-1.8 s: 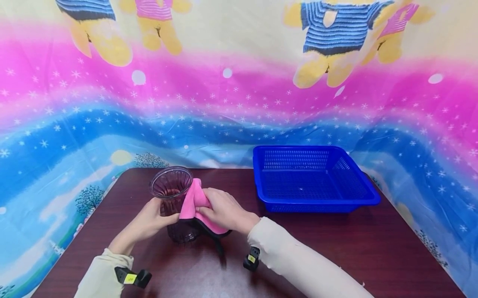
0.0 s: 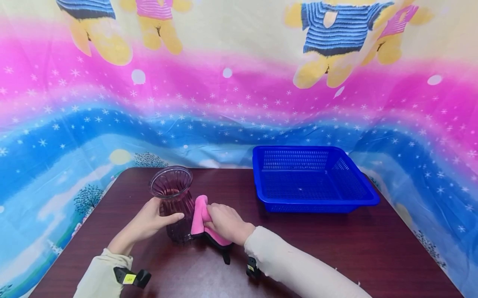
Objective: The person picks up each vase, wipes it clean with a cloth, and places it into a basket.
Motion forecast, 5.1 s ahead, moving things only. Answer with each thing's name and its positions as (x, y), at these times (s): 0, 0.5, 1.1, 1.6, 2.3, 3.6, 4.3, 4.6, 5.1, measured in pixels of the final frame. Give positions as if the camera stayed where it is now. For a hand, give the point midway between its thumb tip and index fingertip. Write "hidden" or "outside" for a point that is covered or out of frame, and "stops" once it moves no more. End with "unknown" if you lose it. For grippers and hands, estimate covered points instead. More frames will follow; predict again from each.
pink cloth with black trim: (205, 223) (207, 229) (207, 230) (207, 229) (201, 216) (199, 209) (202, 217) (204, 222) (207, 228)
right hand: (209, 222) (211, 228) (211, 228) (210, 228) (204, 216) (199, 210) (205, 217) (206, 221) (210, 227)

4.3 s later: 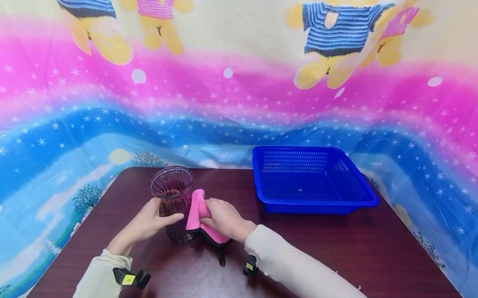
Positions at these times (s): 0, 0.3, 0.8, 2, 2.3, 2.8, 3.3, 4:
pink cloth with black trim: (202, 218) (203, 222) (207, 228) (207, 228) (205, 223) (199, 212) stops
right hand: (204, 218) (206, 222) (210, 228) (209, 227) (206, 222) (201, 212) stops

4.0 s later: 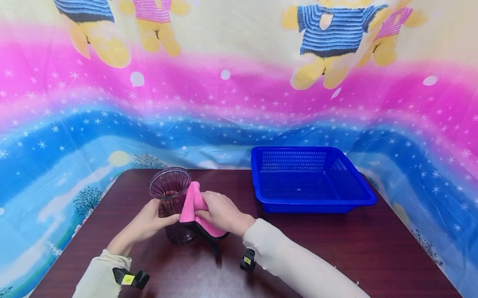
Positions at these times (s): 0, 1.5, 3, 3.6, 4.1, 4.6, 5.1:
pink cloth with black trim: (198, 210) (206, 228) stops
left hand: (182, 207) (182, 206) (176, 197) (175, 200) (177, 202) stops
right hand: (199, 211) (209, 227) stops

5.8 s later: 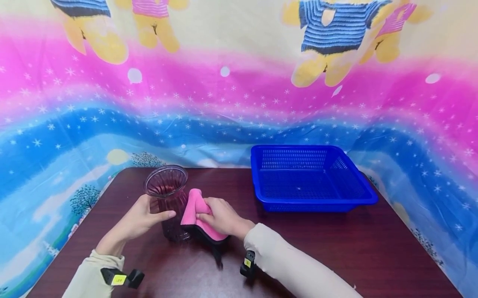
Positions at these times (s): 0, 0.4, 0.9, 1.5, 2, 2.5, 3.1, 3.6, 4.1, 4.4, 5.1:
pink cloth with black trim: (199, 215) (194, 206) (194, 206) (197, 213) (201, 222) (204, 228) (204, 228) (203, 228) (197, 214) (194, 207) (193, 207)
right hand: (199, 215) (194, 205) (194, 207) (199, 215) (203, 223) (208, 229) (207, 229) (206, 226) (198, 212) (194, 205) (193, 207)

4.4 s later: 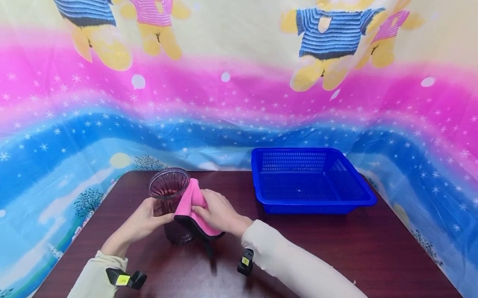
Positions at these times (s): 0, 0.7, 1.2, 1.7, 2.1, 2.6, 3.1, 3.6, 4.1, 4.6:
pink cloth with black trim: (196, 209) (195, 208) (196, 213) (200, 220) (203, 225) (204, 230) (205, 230) (205, 230) (205, 227) (200, 214)
right hand: (195, 206) (195, 208) (198, 214) (202, 221) (205, 226) (209, 231) (209, 231) (208, 230) (206, 226) (200, 213)

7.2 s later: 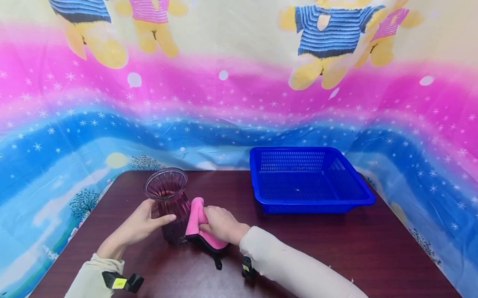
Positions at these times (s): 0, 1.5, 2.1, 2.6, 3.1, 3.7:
pink cloth with black trim: (202, 225) (204, 231) (203, 228) (198, 216) (193, 208) (193, 208)
right hand: (204, 226) (206, 231) (205, 227) (197, 213) (192, 204) (191, 206)

